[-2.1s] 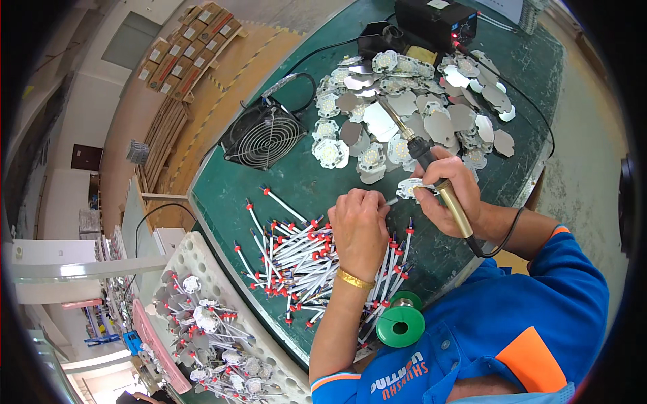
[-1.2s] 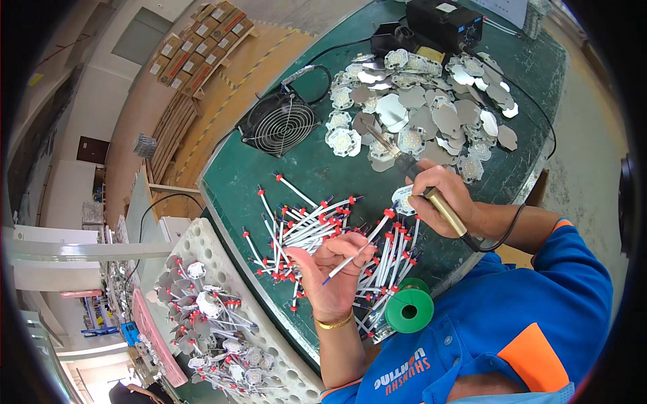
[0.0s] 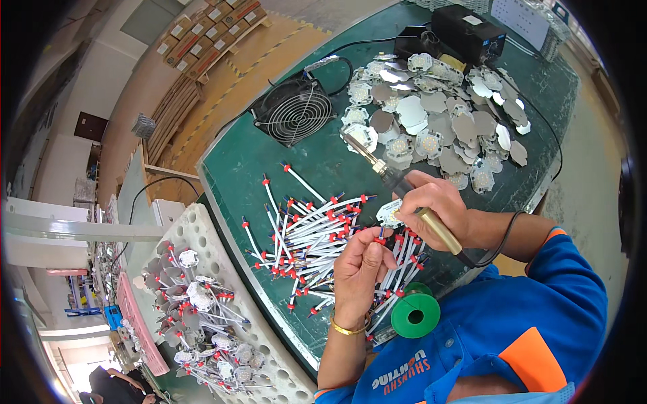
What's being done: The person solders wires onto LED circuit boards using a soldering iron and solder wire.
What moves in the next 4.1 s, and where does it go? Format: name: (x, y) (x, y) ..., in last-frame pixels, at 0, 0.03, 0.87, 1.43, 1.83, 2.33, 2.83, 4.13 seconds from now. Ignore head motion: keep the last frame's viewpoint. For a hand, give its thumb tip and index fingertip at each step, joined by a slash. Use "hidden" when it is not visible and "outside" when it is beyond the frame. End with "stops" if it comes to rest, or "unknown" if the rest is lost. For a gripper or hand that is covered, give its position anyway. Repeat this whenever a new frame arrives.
soldering iron: (403, 189) (404, 189) (405, 201) (402, 207) (398, 208) (415, 203) (468, 290) (466, 292)
white LED board: (391, 213) (392, 213) (392, 223) (391, 231) (391, 234) (390, 242) (384, 264) (390, 259)
white wire with red ends: (376, 245) (377, 245) (366, 245) (367, 258) (367, 262) (367, 270) (368, 293) (370, 287)
left hand: (374, 241)/(385, 229) (375, 240)/(386, 229) (376, 241)/(376, 232) (384, 246)/(379, 239) (384, 250)/(381, 244) (381, 261)/(381, 253) (379, 283)/(379, 278) (379, 280)/(380, 277)
right hand: (399, 215)/(410, 206) (401, 216)/(410, 207) (406, 229)/(406, 224) (402, 232)/(404, 222) (400, 234)/(400, 220) (410, 237)/(414, 222) (483, 323)/(472, 304) (474, 298)/(469, 303)

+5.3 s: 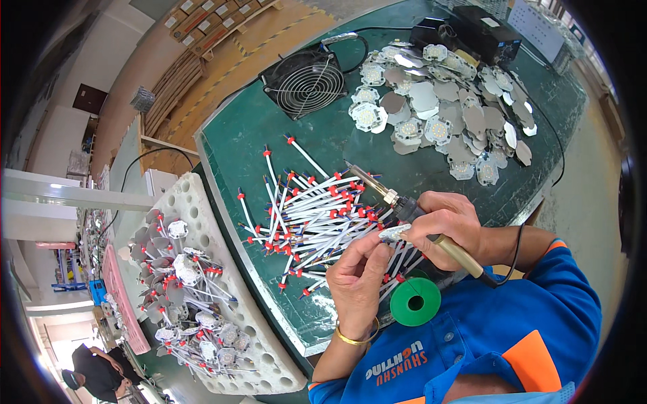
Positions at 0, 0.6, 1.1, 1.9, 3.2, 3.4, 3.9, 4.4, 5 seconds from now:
soldering iron: (414, 215) (454, 237) (481, 282) (473, 267) (435, 179) (416, 136) (443, 156) (458, 169) (417, 161)
white LED board: (395, 233) (406, 255) (415, 269) (412, 257) (384, 241) (342, 233) (370, 212) (373, 200) (344, 206)
white LED board: hidden hidden hidden hidden hidden hidden hidden (424, 183) (396, 189)
white wire with red ends: hidden (370, 285) (376, 296) hidden (367, 259) (349, 254) (378, 239) (372, 228) (356, 227)
white wire with red ends: hidden hidden hidden hidden hidden hidden hidden (390, 220) (374, 224)
left hand: (385, 248)/(379, 231) (387, 267)/(386, 254) (390, 282)/(394, 268) (389, 266)/(391, 258) (356, 250)/(377, 255) (344, 266)/(366, 251) (396, 238)/(389, 223) (399, 223)/(392, 211) (373, 227)/(375, 214)
right hand: (411, 237)/(412, 232) (451, 278)/(451, 254) (487, 289)/(483, 295) (476, 273)/(472, 277) (422, 189)/(421, 176) (419, 144)/(410, 136) (436, 177)/(434, 161) (435, 198)/(452, 180) (405, 194)/(413, 169)

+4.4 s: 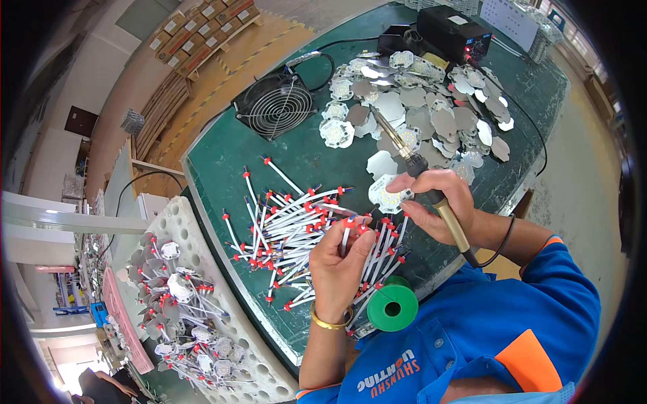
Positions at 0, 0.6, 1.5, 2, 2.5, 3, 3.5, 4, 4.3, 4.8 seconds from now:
soldering iron: (423, 175) (377, 172) (371, 216) (380, 185) (372, 200) (370, 199) (464, 244) (453, 293) (450, 292) (447, 291)
white LED board: (344, 213) (314, 221) (315, 219) (301, 228) (318, 236) (317, 237) (326, 263) (331, 276) stops
white LED board: (389, 193) (359, 201) (354, 229) (360, 210) (360, 223) (353, 229) (374, 254) (382, 266) stops
white wire with red ends: (345, 239) (327, 240) (327, 244) (322, 248) (335, 255) (331, 257) (339, 283) (344, 295) (346, 294) (348, 290)
white wire with red ends: (362, 230) (345, 236) (347, 237) (348, 238) (346, 247) (342, 250) (349, 279) (354, 290) stops
left hand: (371, 233)/(364, 222) (343, 239)/(346, 226) (357, 235)/(346, 225) (343, 238)/(337, 227) (356, 244)/(345, 232) (355, 252)/(347, 241) (360, 278)/(353, 270) (367, 287)/(359, 275) stops
right hand: (403, 205)/(415, 187) (369, 205)/(373, 181) (377, 245)/(362, 227) (372, 216)/(370, 189) (376, 224)/(365, 205) (369, 228)/(361, 205) (466, 297)/(453, 262) (467, 297)/(456, 307) (462, 296)/(452, 307) (457, 296)/(446, 305)

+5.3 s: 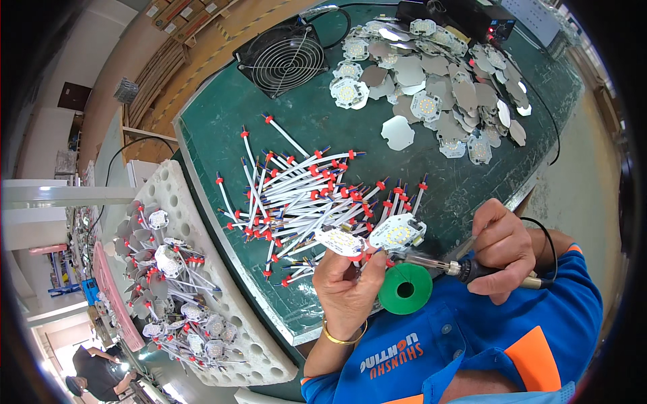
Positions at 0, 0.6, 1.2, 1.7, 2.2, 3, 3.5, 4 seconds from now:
soldering iron: (473, 271) (466, 275) (467, 248) (402, 190) (412, 205) (476, 251) (474, 278) (468, 268)
white LED board: (340, 241) (341, 249) (335, 226) (329, 221) (331, 215) (347, 242) (352, 255) (352, 245)
white LED board: (397, 232) (398, 240) (388, 222) (383, 210) (387, 217) (403, 247) (408, 258) (409, 252)
white wire with red ends: (357, 263) (358, 268) (349, 251) (346, 237) (349, 235) (361, 266) (364, 275) (364, 268)
white wire with red ends: (365, 260) (366, 267) (361, 248) hidden hidden (354, 278) stops
left hand: (379, 256)/(372, 246) (382, 263)/(371, 256) (373, 247)/(369, 238) (366, 228)/(360, 215) (370, 233)/(361, 212) (380, 257)/(376, 250) (387, 269)/(382, 258) (385, 264)/(382, 253)
right hand: (481, 277)/(472, 286) (478, 280)/(469, 290) (477, 261)/(465, 265) (396, 210)/(394, 201) (403, 224)/(409, 220) (480, 285)/(473, 267) (483, 286)/(475, 292) (474, 278)/(466, 284)

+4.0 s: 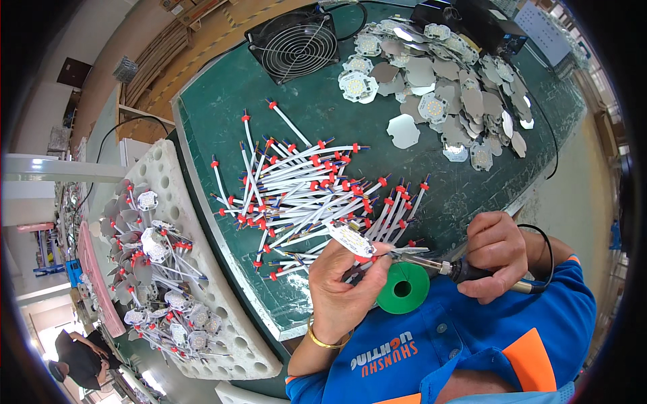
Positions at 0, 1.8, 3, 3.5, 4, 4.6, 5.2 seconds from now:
soldering iron: (467, 271) (410, 186) (425, 133) (430, 153) (406, 143) (411, 134) (417, 130)
white LED board: (351, 239) (350, 196) (353, 128) (252, 188) (303, 188) (310, 191) (313, 195)
white LED board: (408, 250) (396, 222) hidden hidden (324, 173) (330, 170) (340, 175)
white LED board: (403, 131) (403, 131) (413, 149) (407, 155) (373, 164) (395, 166) (394, 154)
white wire with red ends: (362, 265) (356, 218) (349, 147) (288, 195) (331, 199) (339, 203) (343, 212)
white wire with red ends: (354, 277) (375, 231) hidden hidden (338, 193) (348, 197) (354, 200)
white wire with red ends: hidden hidden hidden (340, 222) (374, 214) (369, 191) (378, 197)
left hand: (384, 261)/(382, 250) (366, 218)/(376, 227) (354, 154)/(345, 141) (312, 169)/(316, 157) (358, 186)/(365, 180) (369, 192)/(372, 181) (373, 194)/(381, 185)
right hand: (472, 281)/(465, 287) (406, 205)/(412, 192) (430, 155)/(429, 147) (425, 179)/(427, 166) (393, 166)/(408, 156) (400, 165)/(406, 141) (401, 163)/(417, 138)

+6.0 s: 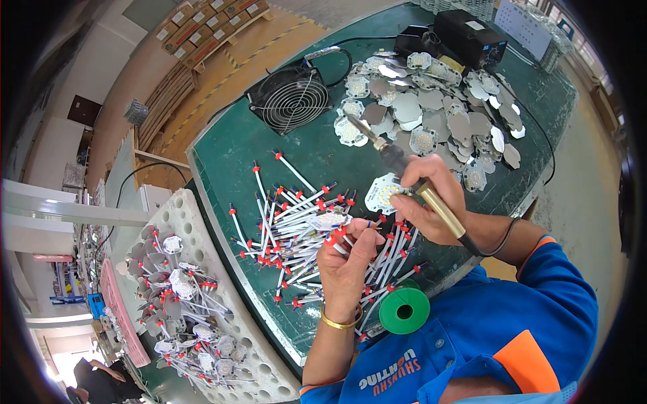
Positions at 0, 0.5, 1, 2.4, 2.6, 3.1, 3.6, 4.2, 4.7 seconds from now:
soldering iron: (406, 172) (398, 190) (410, 186) (394, 243) (407, 225) (401, 197) (415, 213) (452, 298) (448, 291)
white LED board: hidden hidden hidden (300, 293) (299, 291) (304, 280) (299, 300) (293, 318) (295, 316)
white LED board: (330, 220) (334, 223) (308, 228) (306, 267) (305, 266) (313, 259) (310, 273) (301, 287) (303, 285)
white LED board: (384, 194) (377, 212) (362, 213) (353, 242) (355, 240) (357, 237) (355, 251) (353, 259) (353, 259)
white wire with red ends: (339, 247) (346, 253) (327, 257) (330, 290) (329, 290) (335, 282) (331, 297) (326, 309) (327, 309)
white wire with red ends: (348, 240) (354, 245) (334, 248) (333, 281) (332, 279) (341, 273) (336, 288) (331, 300) (332, 299)
white wire with red ends: (371, 227) (366, 235) (345, 241) (345, 273) (343, 269) (352, 263) (345, 278) (341, 289) (341, 290)
left hand: (367, 230)/(370, 222) (375, 232)/(375, 240) (356, 236)/(354, 239) (349, 268)/(345, 262) (349, 267)/(343, 261) (356, 260)/(355, 255) (353, 275)/(351, 272) (347, 286)/(343, 281) (349, 286)/(340, 280)
right hand: (397, 201)/(407, 184) (390, 218)/(398, 201) (401, 221)/(406, 203) (371, 281)/(381, 272) (380, 275)/(392, 260) (378, 243)/(394, 227) (395, 270)/(405, 250) (463, 324)/(455, 319) (458, 303)/(450, 312)

